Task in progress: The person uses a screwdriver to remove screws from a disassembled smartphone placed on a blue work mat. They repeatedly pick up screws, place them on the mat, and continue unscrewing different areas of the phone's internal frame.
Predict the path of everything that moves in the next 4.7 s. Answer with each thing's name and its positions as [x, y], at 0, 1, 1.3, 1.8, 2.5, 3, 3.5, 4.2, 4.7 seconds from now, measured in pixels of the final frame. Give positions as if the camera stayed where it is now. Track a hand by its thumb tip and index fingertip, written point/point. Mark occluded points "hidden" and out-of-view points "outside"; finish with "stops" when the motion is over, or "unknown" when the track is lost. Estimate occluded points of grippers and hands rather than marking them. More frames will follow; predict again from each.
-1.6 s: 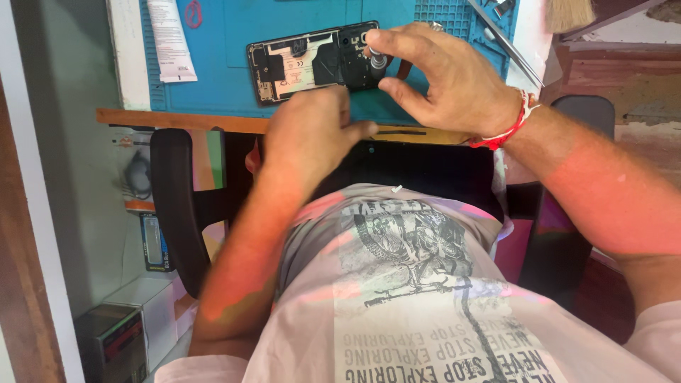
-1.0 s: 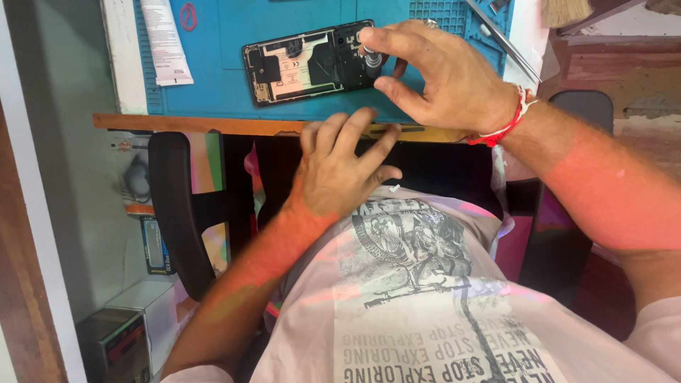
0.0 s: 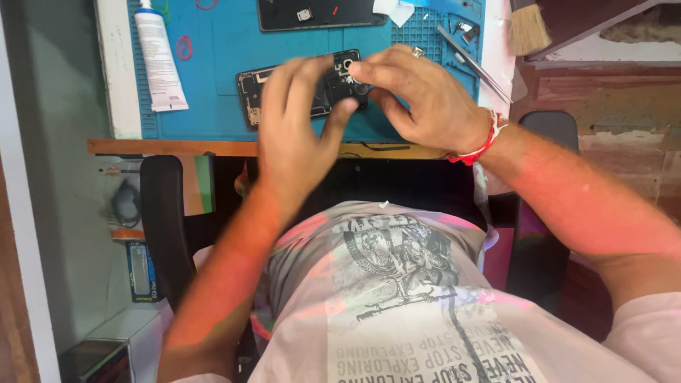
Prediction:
silver precision screwdriver: [361, 85] outside outside outside [419, 17] [433, 41] [428, 43] [423, 53] [426, 11]
left hand: [358, 111]/[336, 74] [281, 43]/[278, 33] [290, 54]/[284, 42] [287, 47]/[283, 40] [361, 95]/[368, 89] [373, 93]/[387, 93] [374, 95]/[389, 96] [380, 100]/[390, 100] [317, 110]/[307, 89]
right hand: [373, 96]/[356, 71] [413, 2]/outside outside outside [398, 52]/outside [409, 74]/outside [410, 76]/outside [408, 85]/[470, 0] [420, 43]/outside

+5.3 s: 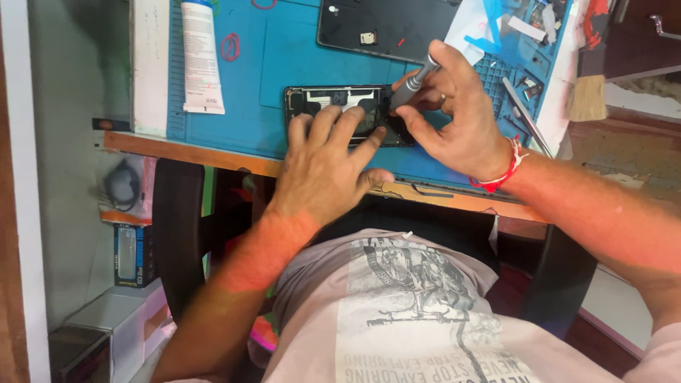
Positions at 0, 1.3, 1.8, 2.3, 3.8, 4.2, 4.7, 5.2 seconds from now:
silver precision screwdriver: [413, 85] [393, 110] [393, 114] [504, 14] [545, 12] [493, 37] [474, 45] [549, 1]
opened smartphone body: [349, 109] [351, 107] [354, 110] [358, 120] stops
white paper with blue tape: [476, 26] [476, 26] [476, 26] [476, 26] [476, 26] [476, 26] [471, 21] outside
left hand: [394, 177]/[379, 131] [393, 172]/[383, 128] [386, 171]/[385, 132] [362, 61]/[359, 56] [371, 8]/outside outside outside outside
right hand: [406, 115]/[440, 47] [390, 124]/[394, 99] [393, 126]/[400, 94] [475, 43]/outside [527, 15]/[544, 6] [485, 41]/[493, 31] [473, 53]/[479, 42] [541, 16]/outside

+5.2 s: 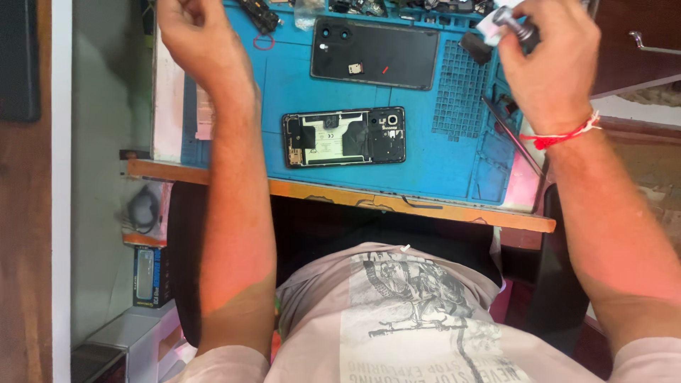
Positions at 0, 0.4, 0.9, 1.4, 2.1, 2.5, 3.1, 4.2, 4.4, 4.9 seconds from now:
silver precision screwdriver: [518, 28] [527, 39] hidden hidden hidden hidden hidden [472, 136] [471, 140] [467, 142]
left hand: outside [306, 11]/[301, 6] [351, 39]/[347, 31] [356, 43]/[352, 36] [368, 53]/[364, 45] [371, 53]/[373, 42] [330, 14]/[327, 14] [411, 186]/[418, 185] [415, 185]/[425, 188] [412, 180]/[421, 183]
right hand: [513, 41]/[517, 24] [506, 30]/[519, 16] outside outside outside outside outside/[571, 11] [463, 149]/[480, 109] [447, 164]/[506, 98] [439, 167]/[507, 98]

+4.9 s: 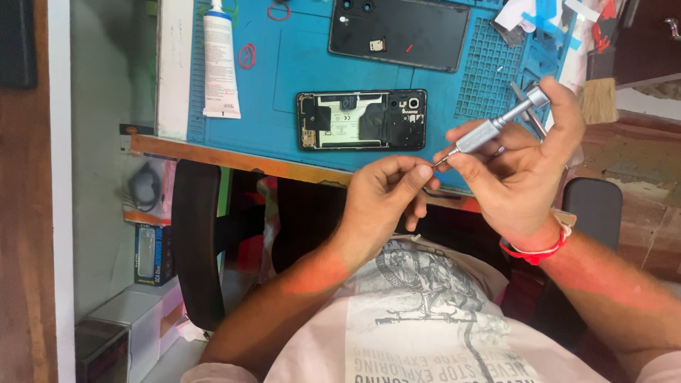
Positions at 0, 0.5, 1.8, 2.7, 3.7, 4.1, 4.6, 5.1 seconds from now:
silver precision screwdriver: [488, 130] [489, 128] [490, 101] [422, 98] [425, 96] [424, 95] [427, 85] [429, 80]
opened smartphone body: [361, 120] [361, 120] [361, 120] [362, 111] [367, 119] [367, 119] [367, 119] [389, 120]
left hand: [425, 167]/[434, 171] [426, 166]/[434, 172] [409, 138]/[401, 114] [404, 157]/[394, 124] [366, 40]/[368, 36] [370, 31]/[369, 22] [384, 103]/[380, 95] [378, 109]/[385, 92]
right hand: [456, 155]/[539, 82] [460, 153]/[542, 88] [459, 129]/[539, 66] [433, 110]/[437, 80] [424, 107]/[432, 69] [431, 106]/[439, 80] [427, 101]/[445, 54] [428, 97]/[450, 50]

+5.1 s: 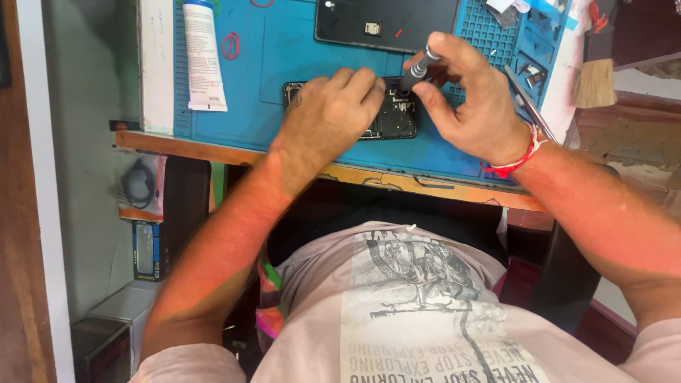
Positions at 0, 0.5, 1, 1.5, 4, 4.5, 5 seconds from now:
silver precision screwdriver: [418, 70] [434, 41] [431, 33] [413, 43] [387, 84] [398, 71] outside
opened smartphone body: [377, 113] [367, 114] [363, 115] [360, 116] [354, 112] stops
black phone back cover: [386, 18] [386, 18] [386, 18] [386, 18] hidden outside [216, 5]
right hand: [418, 88]/[439, 38] [422, 72]/[475, 1] [422, 55]/outside [401, 74]/[446, 4] [394, 89]/[392, 67] [400, 86]/[408, 49] [460, 18]/outside

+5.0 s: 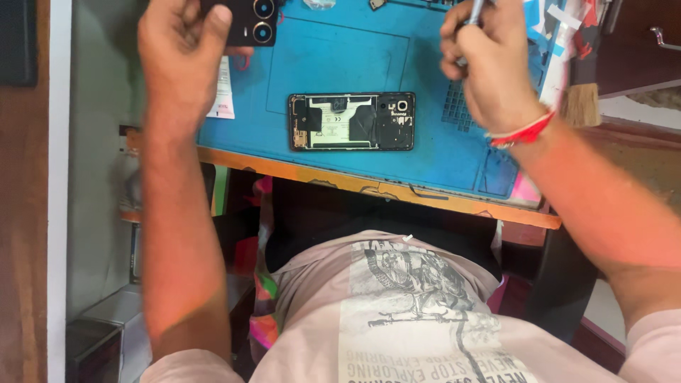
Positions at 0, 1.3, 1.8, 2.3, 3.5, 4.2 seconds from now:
silver precision screwdriver: [475, 15] [477, 78] [465, 86] stops
black phone back cover: [229, 21] [373, 25] [368, 38] stops
black oblong phone module: hidden [274, 3] hidden hidden outside outside
left hand: [222, 4]/outside [324, 61]/[329, 47] unknown
right hand: [454, 37]/[464, 2] [459, 84]/[465, 72] [450, 90]/[451, 78] [451, 92]/[450, 79] [454, 98]/[452, 80] [458, 98]/[452, 78]

